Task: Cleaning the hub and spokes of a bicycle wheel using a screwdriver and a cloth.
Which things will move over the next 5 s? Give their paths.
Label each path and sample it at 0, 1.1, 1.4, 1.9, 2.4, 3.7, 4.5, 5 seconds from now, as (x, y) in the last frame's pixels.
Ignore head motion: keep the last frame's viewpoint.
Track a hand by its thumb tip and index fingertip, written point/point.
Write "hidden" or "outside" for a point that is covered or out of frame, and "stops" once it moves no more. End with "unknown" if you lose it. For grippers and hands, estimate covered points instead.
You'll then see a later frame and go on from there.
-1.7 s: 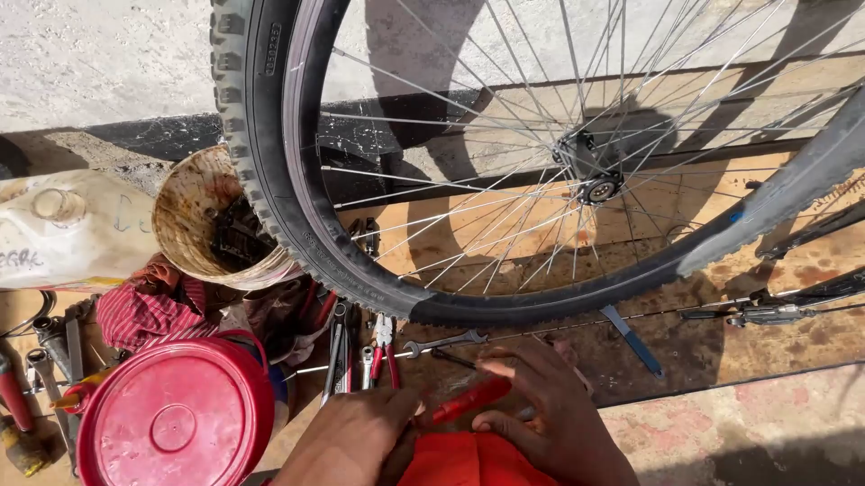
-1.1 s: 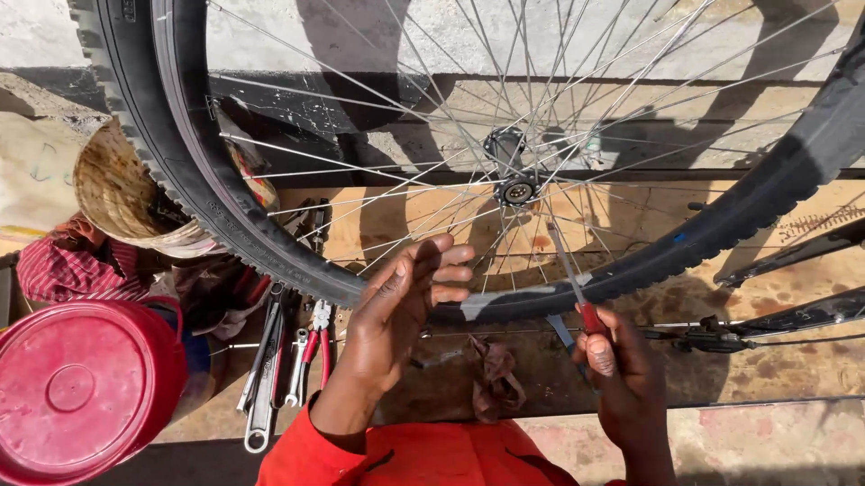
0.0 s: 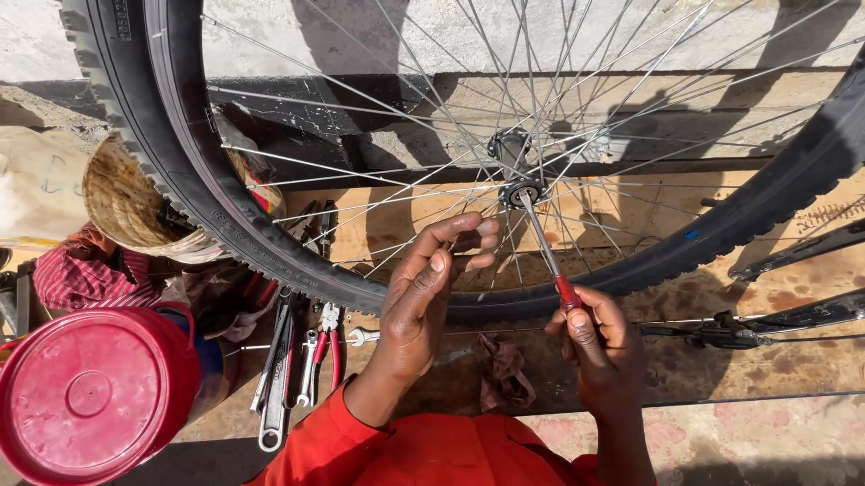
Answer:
red-handled screwdriver: (560, 279) (553, 273) (552, 270) (534, 277) (522, 278) (607, 247) stops
left hand: (441, 258)/(479, 219) (496, 217)/(502, 206) (497, 217)/(502, 207) (495, 216)/(502, 217) (495, 218)/(502, 219) (490, 221)/(501, 218) (491, 220)/(502, 215) (500, 222)/(506, 226)
right hand: (577, 312)/(564, 291) (570, 301)/(558, 279) (568, 299)/(556, 277) (547, 311)/(529, 288) (530, 314)/(512, 290) (639, 272)/(633, 248) (642, 258)/(643, 239) (643, 263)/(640, 243)

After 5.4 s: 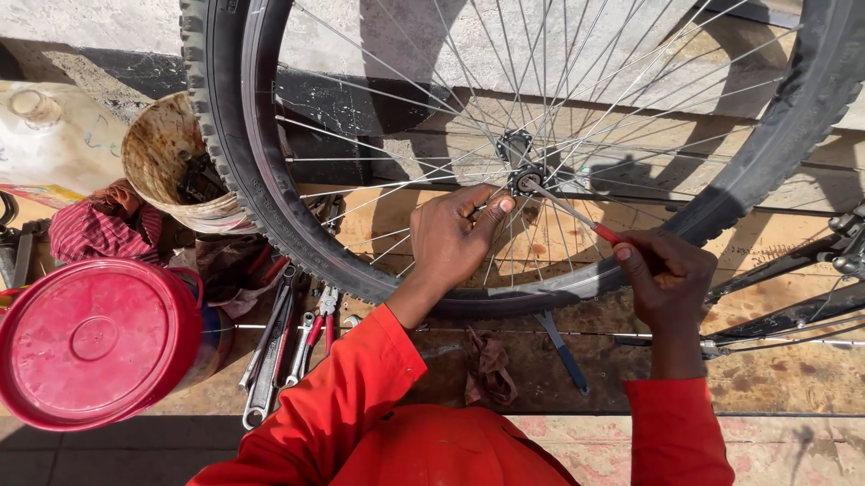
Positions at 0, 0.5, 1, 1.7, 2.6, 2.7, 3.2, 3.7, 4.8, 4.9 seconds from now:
red-handled screwdriver: (596, 227) (583, 234) (592, 336) (533, 364) (572, 351) (583, 330) (555, 261) (543, 259) (538, 275) (534, 292)
small metal hub ring: (528, 182) (528, 182) (528, 182) (528, 182) (528, 182) (528, 182) (528, 182) (528, 182) (518, 219) (499, 244)
left hand: (507, 196)/(509, 207) (503, 210)/(504, 212) (406, 282)/(418, 269) (374, 318)/(379, 315) (478, 255)/(479, 248) (477, 244)/(491, 235) (478, 213)/(515, 213) (476, 208)/(515, 211) (476, 217)/(513, 213) (476, 219)/(516, 220)
right hand: (620, 243)/(617, 236) (613, 247)/(606, 247) (560, 357)/(564, 380) (536, 385)/(545, 379) (564, 360)/(567, 350) (574, 345)/(578, 329) (559, 302)/(566, 266) (545, 296)/(552, 267) (543, 306)/(545, 278) (541, 321)/(541, 292)

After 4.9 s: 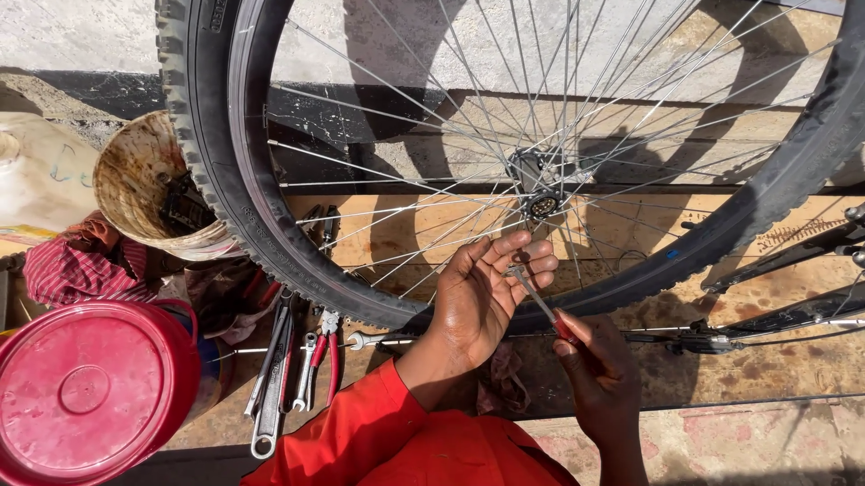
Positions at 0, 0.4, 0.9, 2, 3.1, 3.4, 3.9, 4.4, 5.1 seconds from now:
red-handled screwdriver: (558, 324) (554, 369) (580, 394) (621, 373) (617, 342) stops
small dirty pink cloth: (504, 381) (504, 381) (504, 381) (506, 382) (505, 404) (528, 414) (515, 425) (531, 408) (528, 380)
small metal hub ring: (516, 270) (488, 315) hidden hidden hidden hidden hidden hidden hidden
left hand: (488, 241)/(530, 240) (475, 256)/(517, 257) (467, 274)/(505, 283) (477, 381)/(472, 374) (513, 353)/(513, 361) (530, 372)/(532, 379) (526, 387)/(504, 394) (538, 370)/(512, 385) (530, 357)/(511, 361)
right hand: (562, 343)/(559, 312) (566, 394)/(563, 359) (591, 421)/(585, 388) (611, 398)/(624, 388) (529, 375)/(531, 367) (552, 376)/(544, 368) (541, 392)/(539, 399) (551, 374)/(549, 386) (551, 366)/(552, 375)

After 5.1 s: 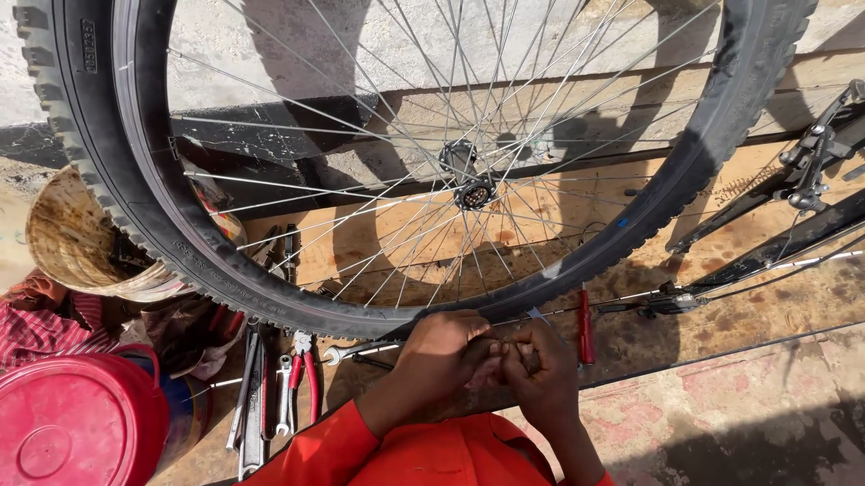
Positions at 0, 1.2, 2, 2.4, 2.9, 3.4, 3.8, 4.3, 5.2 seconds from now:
red-handled screwdriver: (584, 312) (584, 312) (584, 312) (584, 312) (584, 304) (629, 326) (732, 348) (656, 334) (553, 295)
small dirty pink cloth: (488, 367) (480, 337) (483, 387) (491, 382) (480, 380) stops
left hand: (492, 344)/(475, 351) (482, 350)/(493, 333) (494, 359)/(474, 375) (483, 356)/(482, 370) (429, 339)/(446, 352) (415, 302)/(451, 296) (425, 252)/(457, 227) (413, 262)/(441, 228) (443, 225)/(464, 205)
right hand: (514, 349)/(515, 357) (501, 356)/(479, 334) (502, 371)/(494, 359) (609, 344)/(608, 339) (581, 336)/(597, 332) (663, 363)/(662, 350) (820, 418)/(759, 433) (770, 378)/(703, 395) (593, 389)/(617, 354)

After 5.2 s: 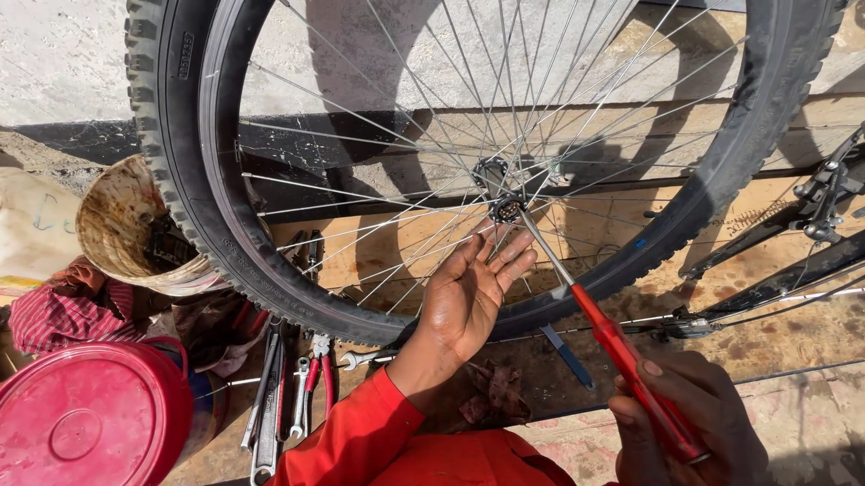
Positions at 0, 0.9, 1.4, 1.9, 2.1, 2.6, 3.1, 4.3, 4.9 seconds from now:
red-handled screwdriver: (589, 306) (591, 291) (610, 280) (602, 327) (605, 331) (579, 336) (579, 341) (609, 355) (609, 358)
left hand: (475, 240)/(493, 222) (459, 224)/(492, 227) (468, 221)/(494, 228) (470, 220)/(493, 233) (473, 222)/(496, 231) (467, 217)/(503, 228) (457, 216)/(495, 230) (465, 207)/(486, 237) (450, 218)/(495, 228)
right hand: (624, 398)/(646, 366) (641, 377)/(666, 346) (705, 351)/(700, 327) (705, 391)/(691, 361) (697, 420)/(698, 376) (654, 419)/(660, 374) (663, 420)/(668, 375) (727, 412)/(679, 421) (741, 419)/(671, 426)

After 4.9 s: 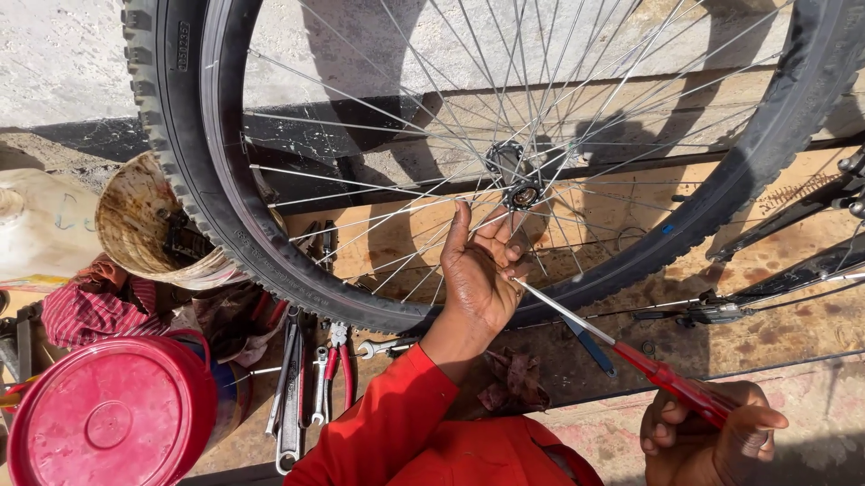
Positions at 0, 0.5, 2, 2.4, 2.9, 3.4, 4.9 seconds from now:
red-handled screwdriver: (629, 354) (624, 372) (575, 378) (581, 382) (612, 399) (764, 473) (615, 298)
left hand: (460, 206)/(507, 215) (415, 266)/(486, 247) (453, 285)/(485, 288) (462, 280)/(477, 308) (439, 274)/(444, 318) (434, 296)/(438, 324) (442, 294)/(446, 310)
right hand: (771, 413)/(694, 419) (756, 417)/(697, 420) (675, 410)/(637, 390) (685, 430)/(654, 395) (705, 412)/(684, 441) (843, 459)/(836, 458) (660, 392)/(688, 353)

